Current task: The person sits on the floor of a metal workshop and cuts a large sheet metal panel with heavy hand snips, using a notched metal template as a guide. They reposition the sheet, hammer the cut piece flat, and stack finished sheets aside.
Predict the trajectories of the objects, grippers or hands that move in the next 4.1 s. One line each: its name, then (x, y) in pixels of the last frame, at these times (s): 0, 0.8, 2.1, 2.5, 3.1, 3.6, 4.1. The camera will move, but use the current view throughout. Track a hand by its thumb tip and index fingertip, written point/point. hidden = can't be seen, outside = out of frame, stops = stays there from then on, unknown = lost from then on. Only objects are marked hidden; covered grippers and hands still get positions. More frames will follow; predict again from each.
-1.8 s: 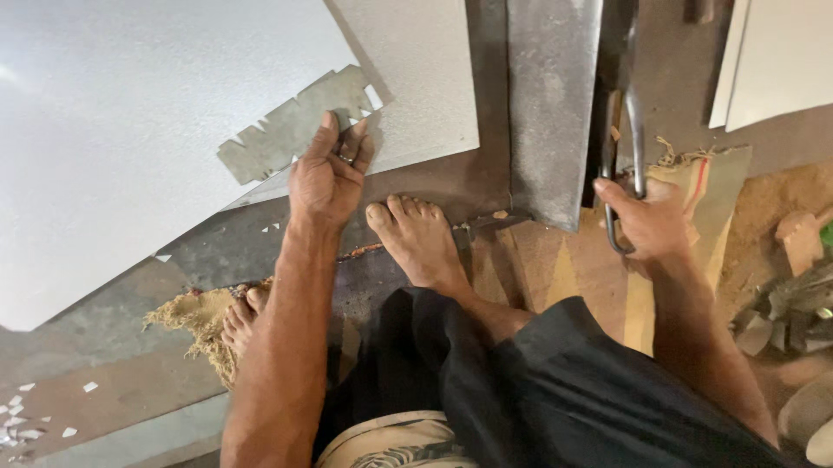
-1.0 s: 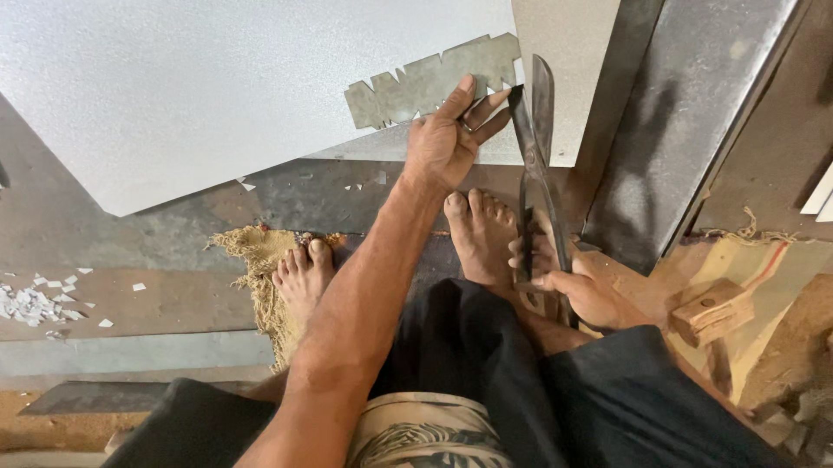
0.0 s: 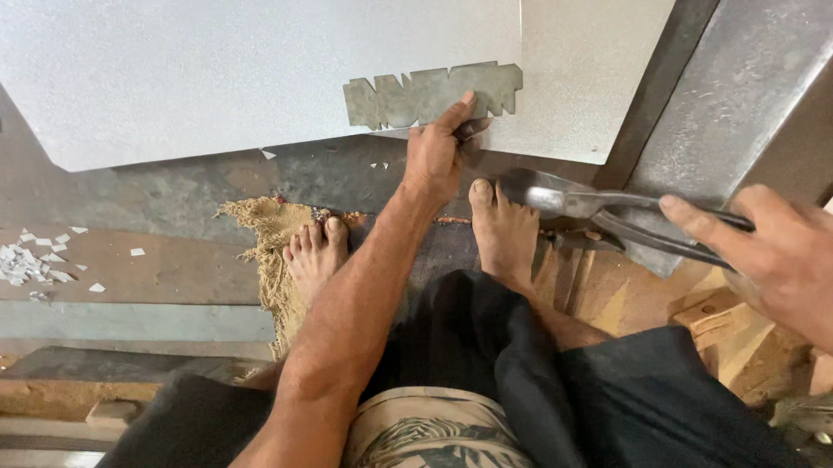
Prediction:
heavy metal hand snips: (612, 212) (600, 190) (536, 148) (533, 145) stops
notched metal template: (432, 96) (446, 84) (454, 61) (452, 61) (453, 49) (454, 48) (461, 39)
metal sheet with notched corners: (247, 68) (248, 44) (239, 5) (237, 3) (232, 7) (234, 12) (237, 16)
left hand: (466, 100)/(471, 106) (478, 89)/(489, 95) (485, 64)/(496, 69) (483, 66)/(494, 71) (491, 54)/(504, 56) (493, 54)/(504, 52) (497, 47)/(506, 50)
right hand: (710, 255)/(670, 206) (660, 256)/(686, 252) (517, 236)/(508, 212) (520, 234)/(513, 224) (531, 241)/(518, 199) (526, 237)/(513, 211) (524, 233)/(504, 204)

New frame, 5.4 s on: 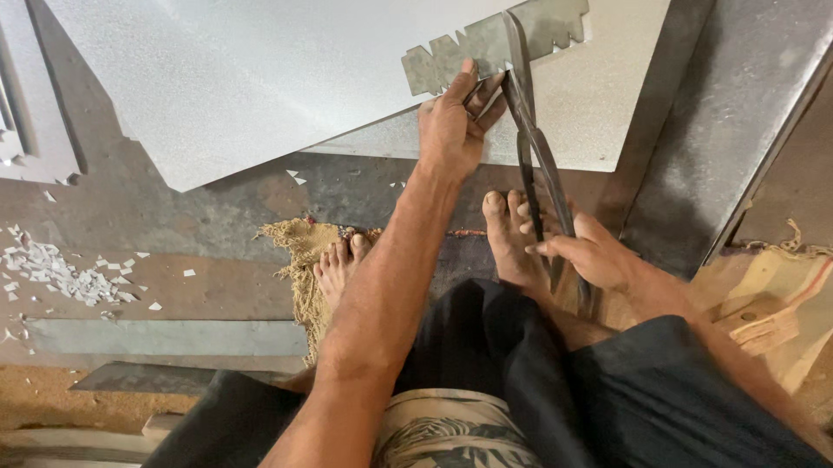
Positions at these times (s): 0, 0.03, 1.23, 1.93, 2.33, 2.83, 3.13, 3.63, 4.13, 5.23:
heavy metal hand snips: (536, 149) (534, 148) (526, 135) (528, 121) (532, 168) (544, 164) (536, 157) (544, 154) (541, 154) (555, 57)
notched metal template: (493, 44) (494, 45) (496, 45) (494, 7) (408, 66) stops
metal sheet with notched corners: (280, 65) (279, 66) (281, 80) (299, 63) (273, 66) (251, 79) (253, 85) (258, 88) (260, 85) outside
left hand: (467, 72)/(478, 68) (467, 73)/(478, 67) (481, 73)/(492, 75) (501, 35)/(514, 45) (438, 70)/(453, 71) (432, 99)/(436, 98) (434, 102)/(440, 105) (436, 103)/(440, 102) (437, 93)/(449, 99) (452, 28)/(467, 34)
right hand: (541, 244)/(523, 203) (539, 242)/(521, 202) (528, 234)/(511, 202) (510, 203)/(494, 191) (559, 262)/(540, 198) (581, 239)/(556, 184) (576, 229)/(554, 174) (572, 203)/(582, 201) (572, 212)/(562, 193) (508, 128)/(492, 96)

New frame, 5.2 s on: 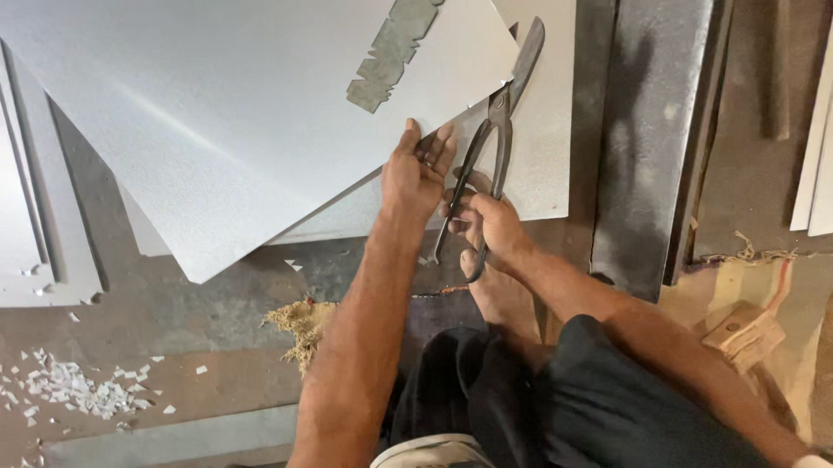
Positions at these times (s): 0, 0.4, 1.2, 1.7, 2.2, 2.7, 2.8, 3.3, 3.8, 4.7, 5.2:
heavy metal hand snips: (496, 137) (489, 138) (506, 180) (497, 229) (464, 228) (461, 227) (455, 226) (518, 275) hidden hidden hidden
small wooden-handled metal hammer: (564, 313) (564, 313) (564, 313) (564, 313) (564, 313) (564, 313) (564, 313) (564, 313) (564, 313) (567, 286) (452, 198)
metal sheet with notched corners: (247, 104) (243, 90) (225, 31) (232, 219) (303, 222) (291, 221) (286, 221) (236, 220) (239, 189) (246, 187) (226, 134)
left hand: (410, 126)/(423, 128) (414, 126)/(424, 119) (385, 140)/(398, 136) (322, 246)/(326, 242) (389, 230)/(375, 229) (390, 231)/(377, 227) (391, 232)/(377, 226) (362, 223)/(371, 231) (421, 170)/(422, 169) (408, 192)/(420, 205) (372, 195)/(357, 159)
right hand: (470, 197)/(453, 174) (452, 188)/(447, 190) (502, 226)/(484, 213) (542, 264)/(527, 250) (502, 254)/(484, 235) (495, 249)/(499, 246) (496, 245)/(510, 251) (499, 282)/(493, 266) (476, 262)/(471, 250) (483, 274)/(480, 257) (475, 225)/(466, 199)

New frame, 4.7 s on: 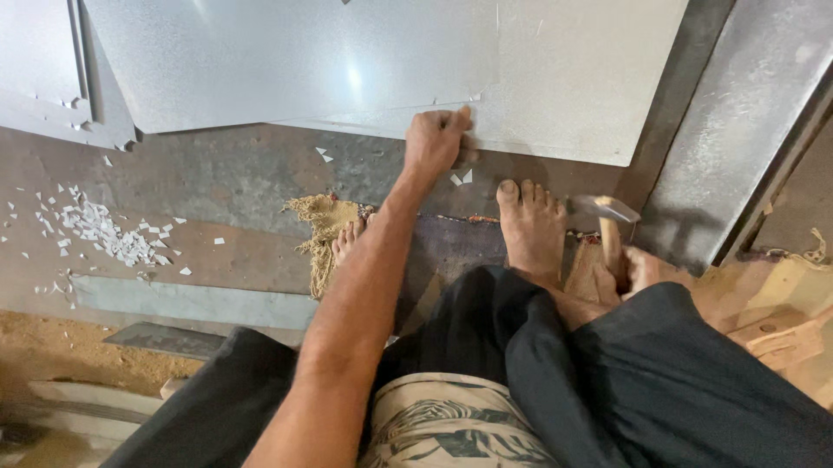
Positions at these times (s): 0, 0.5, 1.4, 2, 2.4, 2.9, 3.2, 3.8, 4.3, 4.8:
notched metal template: hidden hidden outside (451, 167) stops
small wooden-handled metal hammer: (609, 237) (511, 112) (517, 183) (499, 194) (499, 194) (499, 194) (499, 194) (499, 194) (506, 177) (611, 265)
metal sheet with notched corners: (293, 55) outside outside outside outside outside outside outside outside outside
left hand: (461, 104)/(470, 123) (422, 100)/(415, 53) outside (229, 217)/(243, 193) (168, 99)/(184, 101) (169, 71)/(193, 75) (87, 120)/(112, 111) (44, 87)/(28, 86) (17, 63)/(23, 64) (389, 135)/(369, 77)
right hand: (520, 208)/(522, 188) (526, 151)/(525, 118) (520, 183)/(514, 161) (538, 100)/(544, 50) (531, 54)/(537, 44) (517, 17)/(515, 32) (411, 7)/(426, 18) (463, 118)/(469, 124) (529, 191)/(532, 165) (530, 199)/(530, 180)

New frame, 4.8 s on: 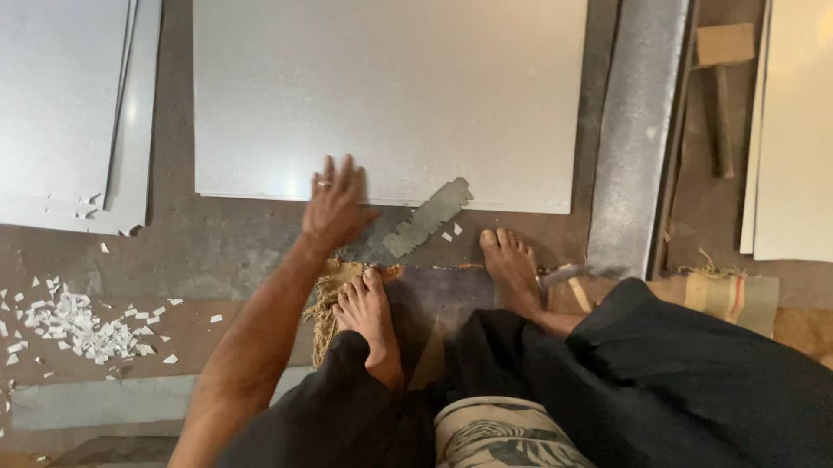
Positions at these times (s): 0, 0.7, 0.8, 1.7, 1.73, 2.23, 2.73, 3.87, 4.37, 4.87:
small wooden-handled metal hammer: (577, 289) hidden hidden (632, 361) stops
plain metal sheet: (800, 130) (800, 130) (800, 130) outside outside (744, 113) (500, 26) (445, 73) stops
plain metal sheet: hidden hidden hidden hidden hidden outside outside outside outside (771, 231)
left hand: (379, 213)/(360, 170) (323, 199)/(328, 182) (292, 187)/(297, 166) (756, 103)/(725, 129) (746, 105)/(714, 126) outside/(665, 27) (196, 36)/(179, 67) unknown
right hand: (500, 253)/(497, 238) (773, 288)/(754, 280) (771, 278)/(751, 273) (739, 149)/(724, 154) (735, 146)/(716, 154) (753, 306)/(736, 289) (619, 212)/(604, 208) (763, 264)/(753, 261) outside (763, 265)/(761, 265)

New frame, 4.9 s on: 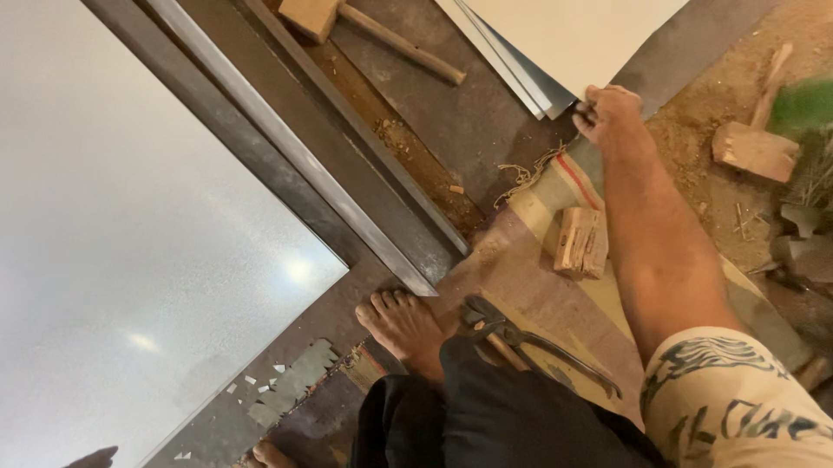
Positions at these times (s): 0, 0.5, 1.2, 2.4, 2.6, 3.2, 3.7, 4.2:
plain metal sheet: (579, 36) outside (425, 5) (130, 386) (137, 388) (121, 334) (123, 315) (125, 331)
left hand: (124, 440)/(111, 438) (267, 65)/(302, 81) (210, 37)/(218, 52) outside outside outside outside outside
right hand: (591, 87)/(591, 85) outside (597, 113)/(575, 117) (345, 377)/(363, 382) (350, 269)/(347, 245) (373, 239)/(385, 228) (396, 211)/(399, 210) (392, 230)/(384, 225)

